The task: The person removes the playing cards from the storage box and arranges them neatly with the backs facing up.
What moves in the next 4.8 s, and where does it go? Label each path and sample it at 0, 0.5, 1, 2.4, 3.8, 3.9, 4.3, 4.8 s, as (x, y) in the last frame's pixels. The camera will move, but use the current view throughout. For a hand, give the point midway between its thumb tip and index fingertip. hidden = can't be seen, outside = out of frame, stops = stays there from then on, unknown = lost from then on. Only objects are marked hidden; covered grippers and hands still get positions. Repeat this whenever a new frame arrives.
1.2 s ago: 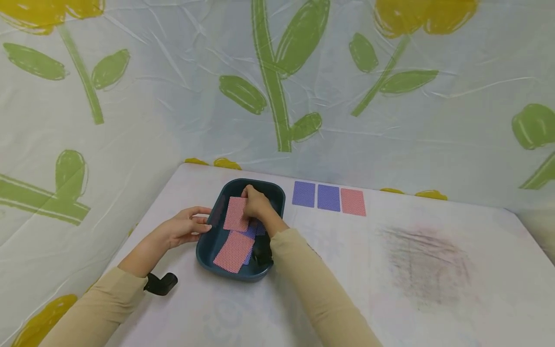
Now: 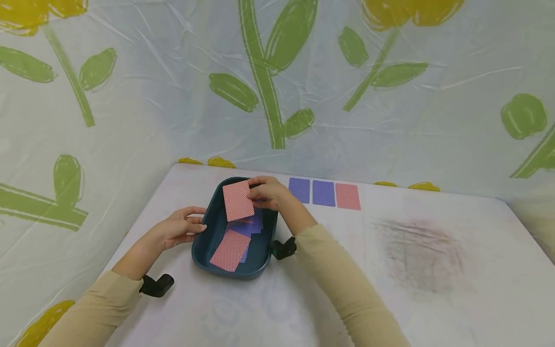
red-backed playing card: (238, 200) (261, 194) (292, 190) (367, 194) (372, 200) stops
right hand: (255, 190) (279, 182) (309, 179) (384, 184) (393, 194) stops

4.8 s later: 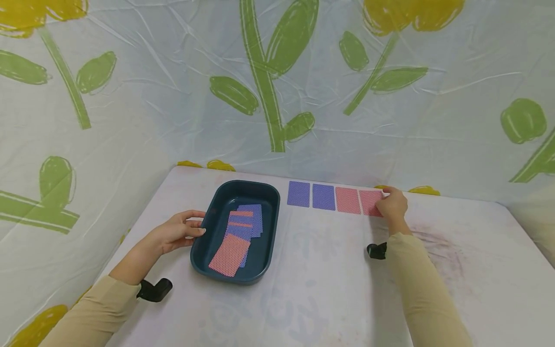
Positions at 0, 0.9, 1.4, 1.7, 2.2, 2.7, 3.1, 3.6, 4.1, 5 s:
red-backed playing card: (230, 254) (230, 254) (230, 254) (230, 254) (227, 255) (224, 256) (224, 256) (223, 254) (222, 249) (232, 233)
right hand: (393, 195) (324, 181) (271, 209) (254, 221) (244, 244) (245, 255) (244, 255) (241, 250) (238, 239) (250, 221)

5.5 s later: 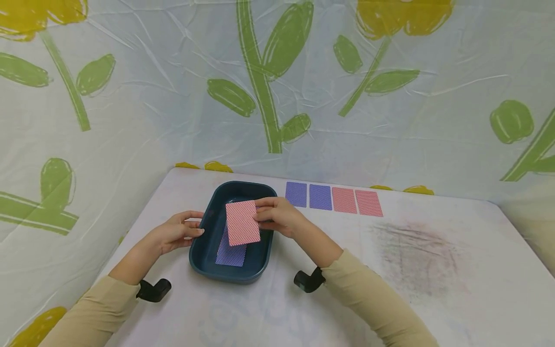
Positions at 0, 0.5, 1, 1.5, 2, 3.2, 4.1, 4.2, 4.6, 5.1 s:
red-backed playing card: (243, 223) (266, 212) (287, 211) (294, 219) (294, 225) stops
right hand: (261, 210) (286, 201) (308, 202) (316, 210) (315, 218) (311, 215) (302, 204) (297, 202) (277, 204) (254, 219)

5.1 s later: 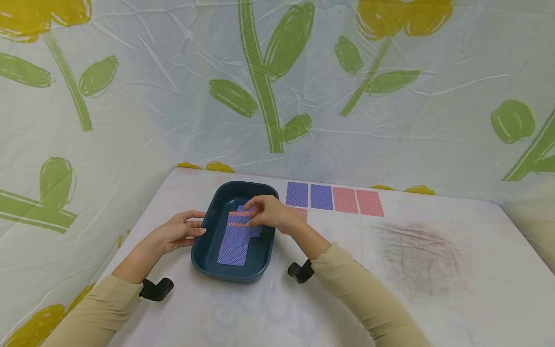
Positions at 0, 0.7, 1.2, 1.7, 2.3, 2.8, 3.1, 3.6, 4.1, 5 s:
blue-backed playing card: (233, 247) (232, 247) (230, 250) (229, 251) (231, 247) (230, 237) (234, 227) (253, 215) (282, 211) (317, 214)
right hand: (255, 218) (244, 240) (243, 245) (239, 245) (242, 235) (245, 228) (251, 218) (270, 206) (299, 200) (334, 207)

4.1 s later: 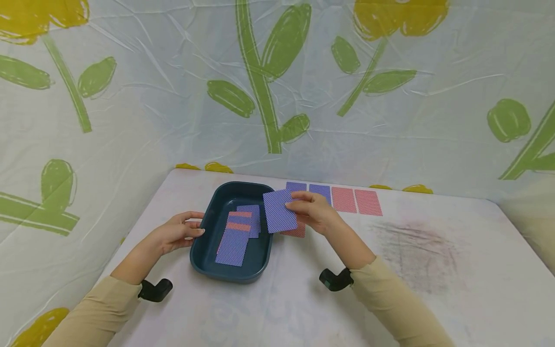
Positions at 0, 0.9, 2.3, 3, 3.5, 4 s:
blue-backed playing card: (280, 211) (315, 213) (321, 225) stops
right hand: (297, 200) (332, 206) (339, 220) (339, 220) (334, 213) (308, 202)

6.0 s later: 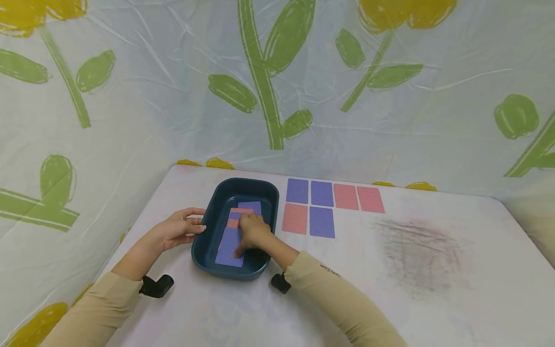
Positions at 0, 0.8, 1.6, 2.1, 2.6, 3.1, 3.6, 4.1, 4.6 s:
blue-backed playing card: (230, 248) (227, 251) (226, 242) (231, 235) (245, 225) (266, 219) (291, 215) (315, 213) (340, 215)
right hand: (246, 243) (239, 241) (241, 227) (247, 218) (262, 209) (284, 204) (309, 200) (332, 200) (354, 203)

